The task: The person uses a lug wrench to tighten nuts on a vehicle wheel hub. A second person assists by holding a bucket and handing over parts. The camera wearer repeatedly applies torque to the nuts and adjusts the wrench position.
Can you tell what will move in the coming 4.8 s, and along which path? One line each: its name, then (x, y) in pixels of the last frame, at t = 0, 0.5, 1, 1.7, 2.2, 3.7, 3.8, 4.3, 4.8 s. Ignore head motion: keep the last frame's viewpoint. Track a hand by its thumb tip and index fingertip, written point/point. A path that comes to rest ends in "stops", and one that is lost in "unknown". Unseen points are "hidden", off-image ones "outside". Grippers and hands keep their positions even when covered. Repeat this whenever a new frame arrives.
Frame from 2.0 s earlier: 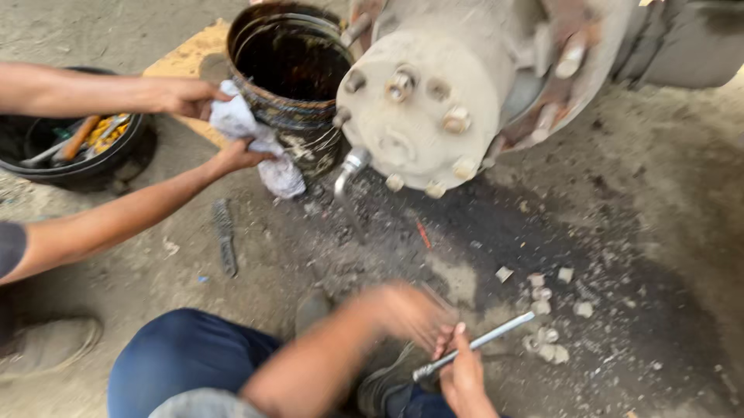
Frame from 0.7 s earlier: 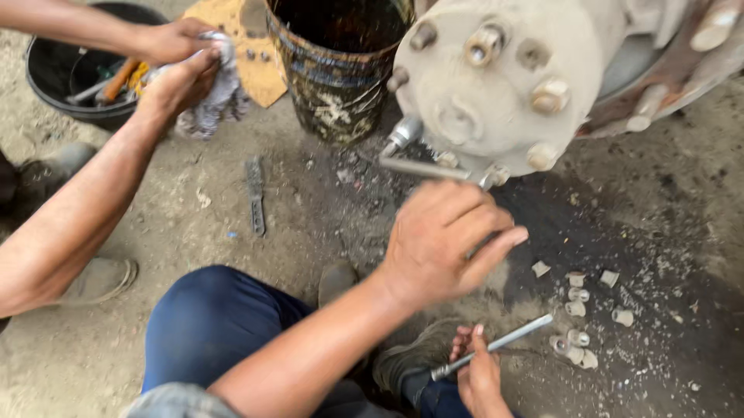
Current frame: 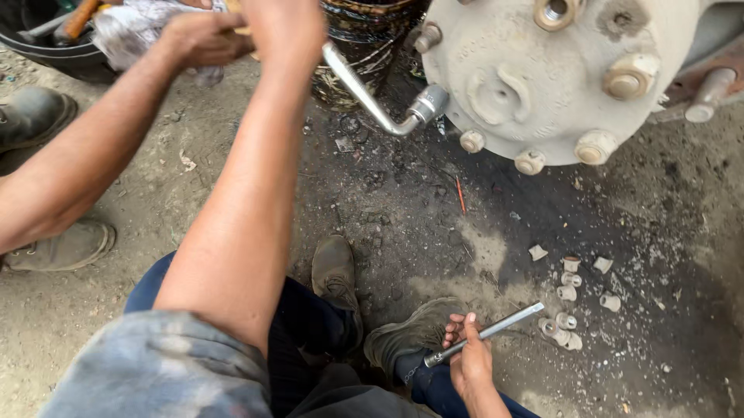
L-shaped socket wrench: (430, 160) (429, 168) (435, 150) (357, 117) (408, 120) (388, 127) (385, 132) (405, 159) (379, 142)
straight steel extension bar: (485, 333) (487, 333) (476, 325) (483, 328) (477, 322) (470, 322) stops
right hand: (472, 314)/(453, 319) (473, 314)/(455, 318) (463, 307)/(446, 312) (470, 311)/(452, 313) (465, 306)/(448, 310) (457, 304)/(439, 310) stops

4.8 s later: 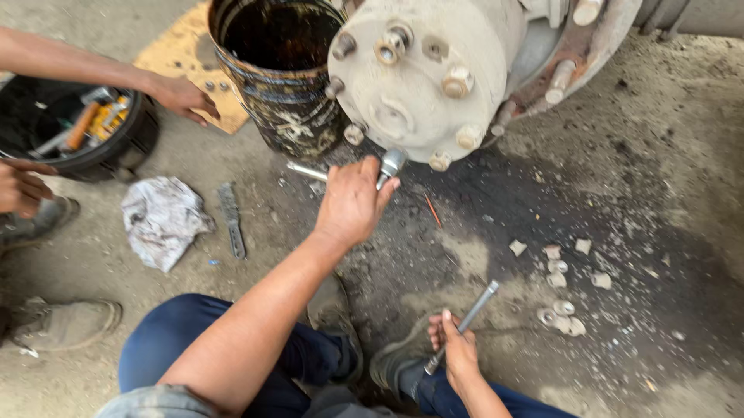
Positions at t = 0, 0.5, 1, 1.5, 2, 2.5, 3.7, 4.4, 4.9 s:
L-shaped socket wrench: (349, 179) (363, 179) (389, 204) (382, 203) (372, 188) (360, 167) (361, 174) (396, 194) (399, 178)
straight steel extension bar: (463, 326) (462, 327) (458, 330) (456, 329) (461, 330) (461, 329) (463, 330) (447, 326) (449, 334)
left hand: (398, 181)/(375, 175) (377, 173)/(349, 180) (390, 207)/(404, 243) (399, 230)/(396, 232) (418, 154)/(437, 123) (320, 171)/(321, 137) (318, 141)/(311, 131) (413, 216)/(420, 230) (276, 109)/(314, 74)

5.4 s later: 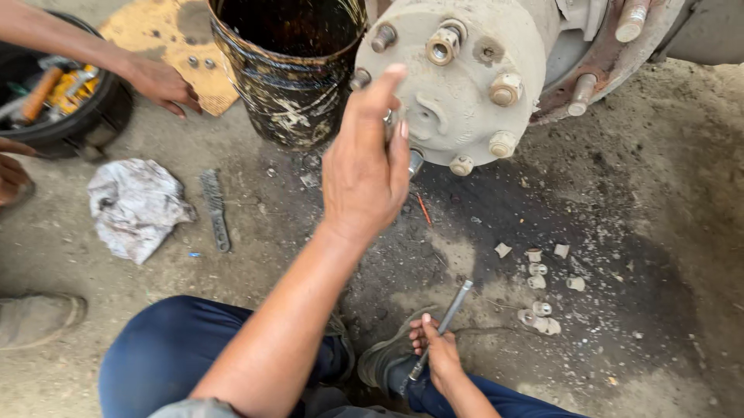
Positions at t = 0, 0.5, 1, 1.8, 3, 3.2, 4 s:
L-shaped socket wrench: (405, 151) (348, 181) (361, 181) (382, 203) (427, 221) (463, 205) (394, 190)
straight steel extension bar: (442, 329) (445, 323) (444, 324) (360, 305) stops
left hand: (395, 127)/(384, 96) (287, 145)/(289, 154) (331, 187)/(302, 166) (373, 220)/(338, 194) (409, 160)/(424, 179) (407, 158)/(452, 182) (339, 281)/(333, 276)
right hand: (426, 315)/(413, 325) (427, 310)/(412, 319) (429, 309)/(415, 317) (355, 273)/(379, 241) (429, 250)/(441, 249) (485, 222)/(494, 204) (327, 209)/(331, 205)

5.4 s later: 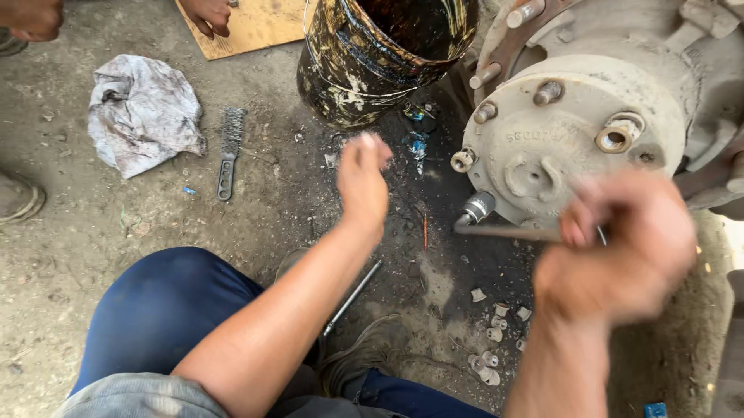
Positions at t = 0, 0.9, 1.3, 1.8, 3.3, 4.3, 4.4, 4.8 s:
L-shaped socket wrench: (506, 231) (455, 252) (455, 258) (508, 248) (457, 228) (383, 217) (392, 259) (452, 210)
left hand: (366, 139)/(381, 150) (474, 226)/(463, 230) (470, 224)/(461, 231) (460, 212)/(485, 237) (518, 260)/(522, 298) (389, 258)/(393, 255) (441, 359)/(455, 373) (486, 288)/(476, 271)
right hand: (638, 210)/(576, 210) (430, 374)/(436, 364) (505, 295)/(483, 285) (702, 304)/(596, 276) (633, 367)/(627, 358) (569, 334)/(565, 331) (580, 343)/(578, 341) (570, 334)/(569, 328)

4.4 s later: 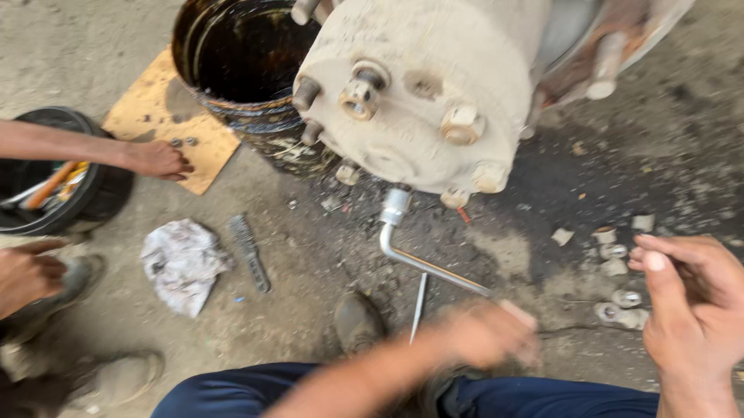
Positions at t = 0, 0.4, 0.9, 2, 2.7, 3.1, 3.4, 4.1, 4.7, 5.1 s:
L-shaped socket wrench: (416, 264) (386, 218) (439, 248) (466, 243) (482, 250) (451, 232) (337, 161) (376, 216) stops
left hand: (509, 344)/(535, 352) (441, 280)/(418, 268) (386, 181)/(417, 188) (465, 212)/(431, 203) (458, 184)/(466, 198) (434, 214)/(464, 242) (385, 241)/(399, 252) (386, 266)/(383, 265) (405, 172)/(419, 177) (397, 166)/(407, 170)
right hand: (659, 256)/(655, 256) (658, 243)/(653, 236) (547, 253)/(542, 244) (491, 279)/(498, 246) (496, 280)/(511, 283) (497, 181)/(504, 153) (322, 173)/(307, 134) (424, 316)/(418, 304) (454, 367)/(448, 358) (435, 370)/(429, 361)

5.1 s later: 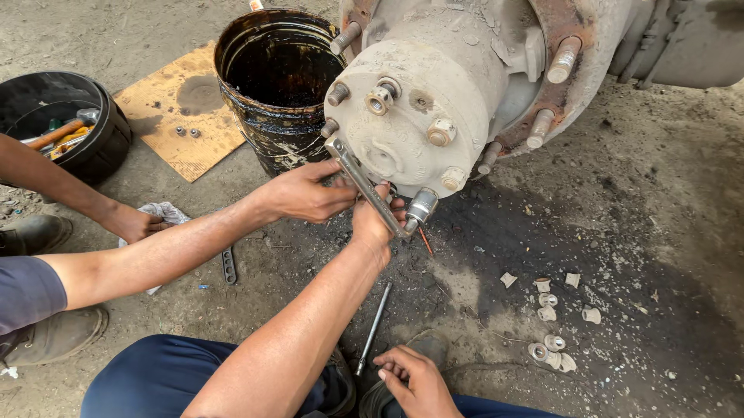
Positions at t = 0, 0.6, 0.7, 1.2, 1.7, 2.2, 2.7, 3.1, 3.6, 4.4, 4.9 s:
L-shaped socket wrench: (374, 197) (374, 197) (374, 197) (374, 197) (374, 197) (374, 197) (374, 197) (374, 197) (374, 197) (374, 197) (393, 215)
hub nut: (389, 195) hidden hidden hidden hidden hidden (340, 191) hidden hidden hidden hidden
left hand: (385, 185)/(391, 191) (386, 185)/(389, 203) (379, 186)/(392, 209) (385, 181)/(393, 189) (378, 181)/(387, 189) (368, 184)/(393, 195) (346, 178)/(353, 182) (282, 253)/(288, 254) (212, 169)/(224, 176) (302, 122)/(295, 92) (373, 178)/(358, 180)
right hand: (385, 373)/(380, 365) (381, 376)/(376, 367) (381, 375)/(377, 367) (381, 375)/(377, 365) (380, 370)/(373, 365) (377, 381)/(374, 370) (386, 382)/(382, 373) (401, 380)/(397, 371) unknown

